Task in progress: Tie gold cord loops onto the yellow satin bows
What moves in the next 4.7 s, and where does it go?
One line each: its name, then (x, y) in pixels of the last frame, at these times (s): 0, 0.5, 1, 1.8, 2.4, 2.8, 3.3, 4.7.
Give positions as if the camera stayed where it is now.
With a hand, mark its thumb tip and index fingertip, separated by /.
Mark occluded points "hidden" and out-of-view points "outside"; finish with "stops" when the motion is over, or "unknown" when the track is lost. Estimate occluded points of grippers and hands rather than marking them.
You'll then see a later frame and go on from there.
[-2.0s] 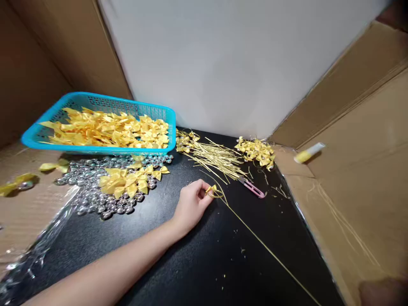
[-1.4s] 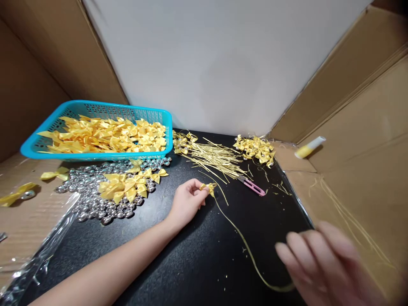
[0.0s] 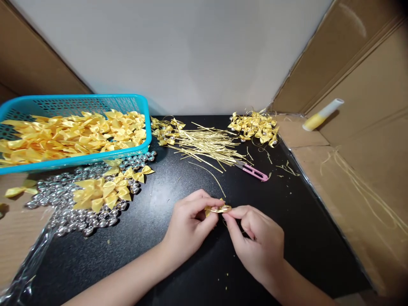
yellow satin bow: (215, 209) (214, 210) (218, 210) (214, 203) (203, 190) (204, 191) (210, 197) (216, 203)
long gold thread with needle: (224, 218) (224, 214) (224, 218) (219, 220) (253, 221) (229, 233) (229, 255) (228, 245)
left hand: (216, 209)/(226, 206) (219, 211)/(222, 214) (218, 214)/(222, 216) (212, 206)/(218, 208) (207, 187)/(206, 189) (207, 188)/(207, 191) (213, 198)/(213, 192) (218, 205)/(213, 203)
right hand: (230, 213)/(242, 239) (226, 217)/(243, 243) (227, 221)/(248, 250) (227, 229)/(259, 254) unknown

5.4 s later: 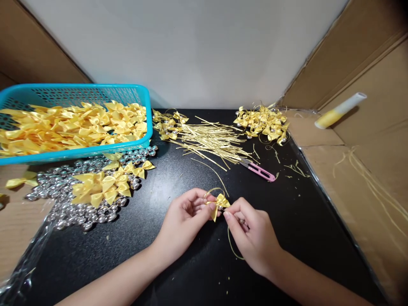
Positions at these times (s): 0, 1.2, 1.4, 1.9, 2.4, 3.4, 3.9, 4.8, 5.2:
yellow satin bow: (219, 204) (220, 206) (220, 206) (221, 205) (220, 206) (217, 204) (219, 205) (225, 204) (243, 131)
long gold thread with needle: (232, 248) (233, 250) (232, 249) (232, 250) (232, 250) (229, 242) (231, 244) (233, 246) (256, 180)
left hand: (220, 205)/(216, 205) (220, 205)/(215, 207) (220, 204)/(216, 207) (222, 206)/(215, 208) (223, 208)/(215, 205) (219, 205)/(209, 184) (223, 207)/(211, 183) (220, 201)/(214, 178) (250, 117)/(233, 92)
right hand: (229, 214)/(227, 224) (227, 210)/(226, 220) (226, 209)/(228, 220) (225, 207)/(228, 219) (223, 208)/(227, 219) (223, 208)/(216, 206) (223, 207)/(218, 207) (240, 212)/(237, 222) unknown

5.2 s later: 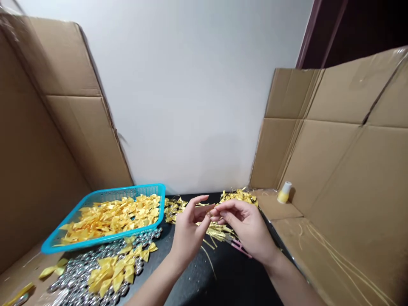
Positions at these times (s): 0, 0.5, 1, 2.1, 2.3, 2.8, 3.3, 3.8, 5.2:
yellow satin bow: (212, 218) (204, 214) (208, 217) (225, 245) (227, 250) (234, 268) (238, 275) (239, 270) (238, 271)
long gold thread with needle: (213, 241) (209, 236) (218, 217) (249, 200) (250, 202) (255, 204) (255, 206) (259, 205) (258, 209)
left hand: (213, 212)/(208, 200) (205, 214)/(201, 203) (207, 219)/(206, 207) (225, 242)/(221, 228) (227, 247)/(224, 233) (236, 265)/(232, 251) (239, 273)/(237, 259) (239, 271)/(239, 259) (241, 267)/(235, 264)
right hand: (219, 209)/(215, 209) (213, 203)/(210, 202) (241, 202)/(239, 201) (273, 171)/(272, 171) (273, 170)/(271, 170) (274, 168)/(276, 165) (274, 168)/(275, 168) (282, 168)/(282, 167) (282, 171)/(280, 174)

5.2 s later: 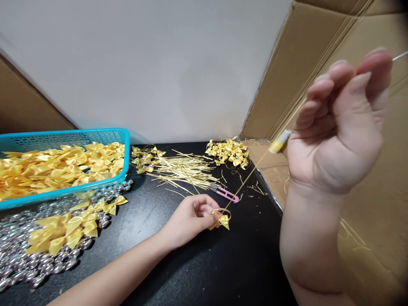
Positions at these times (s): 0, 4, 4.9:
yellow satin bow: (221, 221) (199, 199) (191, 210)
long gold thread with needle: (261, 158) (229, 230) (196, 227)
left hand: (225, 218)/(219, 214) (195, 192)/(192, 186) (191, 211)/(188, 201)
right hand: (337, 84)/(377, 60) (276, 152)/(264, 171) (195, 207)/(195, 212)

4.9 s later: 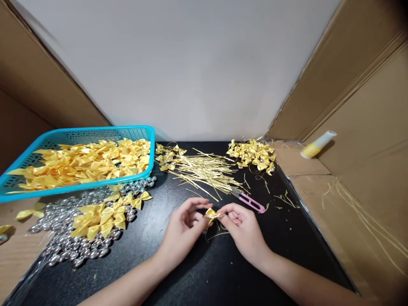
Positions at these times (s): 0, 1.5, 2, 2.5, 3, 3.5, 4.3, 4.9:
yellow satin bow: (212, 215) (211, 216) (190, 188) (191, 190) (198, 194) (200, 193) (215, 212) (217, 213)
long gold thread with needle: (218, 235) (215, 235) (217, 228) (280, 225) (253, 229) (203, 257) (217, 270) (217, 269)
left hand: (213, 217)/(209, 205) (217, 221)/(213, 217) (192, 191)/(187, 190) (190, 193)/(186, 193) (198, 195)/(200, 190) (200, 196)/(202, 189) (215, 216)/(219, 211) (219, 217)/(221, 215)
right hand: (217, 213)/(216, 217) (215, 219)/(217, 222) (288, 192)/(284, 195) unknown

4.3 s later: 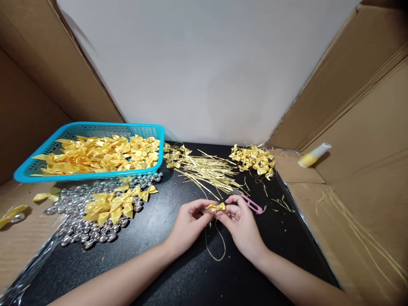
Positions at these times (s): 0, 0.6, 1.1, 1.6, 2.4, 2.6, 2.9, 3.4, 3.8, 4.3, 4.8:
yellow satin bow: (217, 208) (219, 209) (217, 209) (217, 212) (221, 211) (223, 206) (222, 207) (218, 206) (221, 210) (222, 216) (225, 215)
long gold thread with needle: (217, 259) (217, 258) (217, 259) (218, 259) (218, 259) (218, 258) (225, 231) (213, 261) stops
left hand: (217, 211)/(220, 208) (220, 212)/(222, 211) (217, 208)/(216, 212) (216, 207)/(213, 212) (217, 215)/(214, 205) (214, 217)/(214, 209) (218, 253)/(230, 251) (224, 210)/(223, 209) (225, 210)/(225, 216) (226, 213)/(221, 222) (223, 209)/(222, 221)
right hand: (216, 210)/(226, 205) (215, 211)/(228, 206) (216, 214)/(222, 205) (216, 213)/(216, 214) (219, 213)/(218, 214) (222, 206)/(220, 208) (221, 204)/(220, 208) (219, 207)/(217, 210) (219, 209)/(219, 207) (218, 213)/(216, 206) (222, 207)/(223, 208)

